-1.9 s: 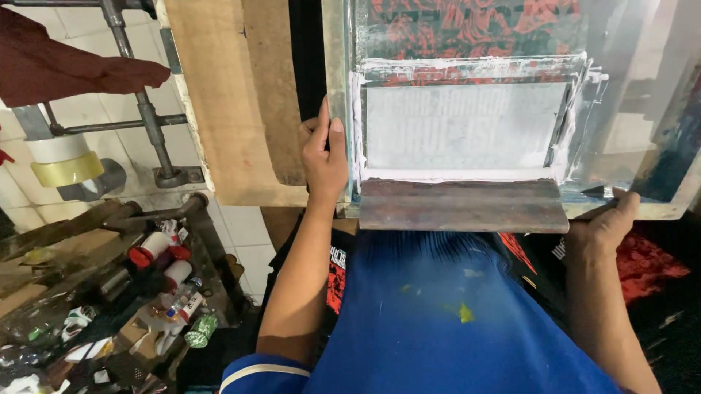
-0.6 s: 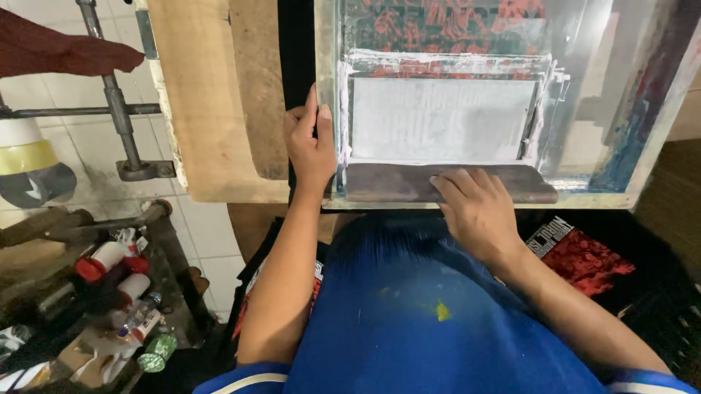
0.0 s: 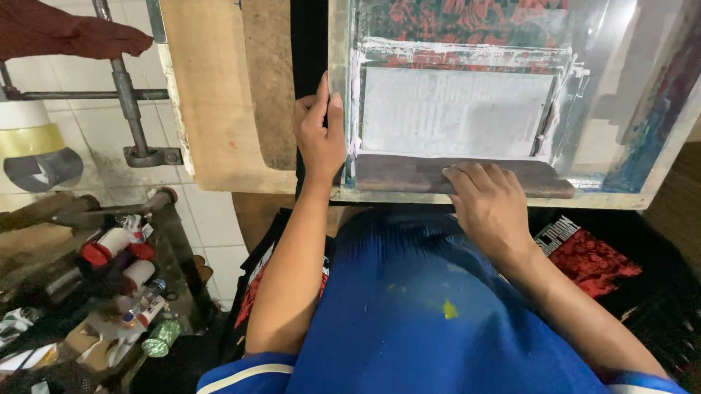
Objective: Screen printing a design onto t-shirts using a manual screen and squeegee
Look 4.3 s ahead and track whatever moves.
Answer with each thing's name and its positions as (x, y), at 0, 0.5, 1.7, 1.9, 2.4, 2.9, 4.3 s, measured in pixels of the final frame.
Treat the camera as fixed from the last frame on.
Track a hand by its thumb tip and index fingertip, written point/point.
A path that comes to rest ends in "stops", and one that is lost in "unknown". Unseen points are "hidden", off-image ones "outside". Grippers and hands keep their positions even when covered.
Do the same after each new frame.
wooden-handled squeegee: (462, 177) (463, 174) (486, 49) (482, 63) (475, 90) (464, 152) (451, 196)
right hand: (450, 195)/(449, 174) (451, 188)/(450, 166) (474, 53)/(475, 40) (475, 70)/(476, 65) (476, 96)/(472, 78) (466, 150)/(458, 143) (586, 157)/(600, 136)

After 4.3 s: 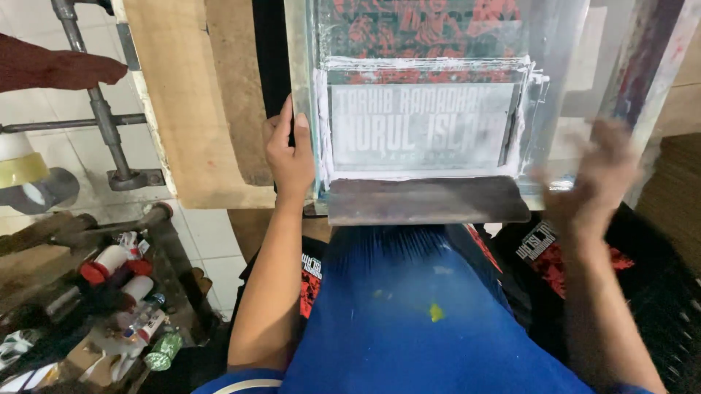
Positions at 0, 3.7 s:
wood-framed printing screen: (473, 66) (498, 74)
left hand: (301, 120)/(288, 97) (315, 132)/(304, 111)
right hand: (552, 162)/(562, 142) (668, 140)/(650, 129)

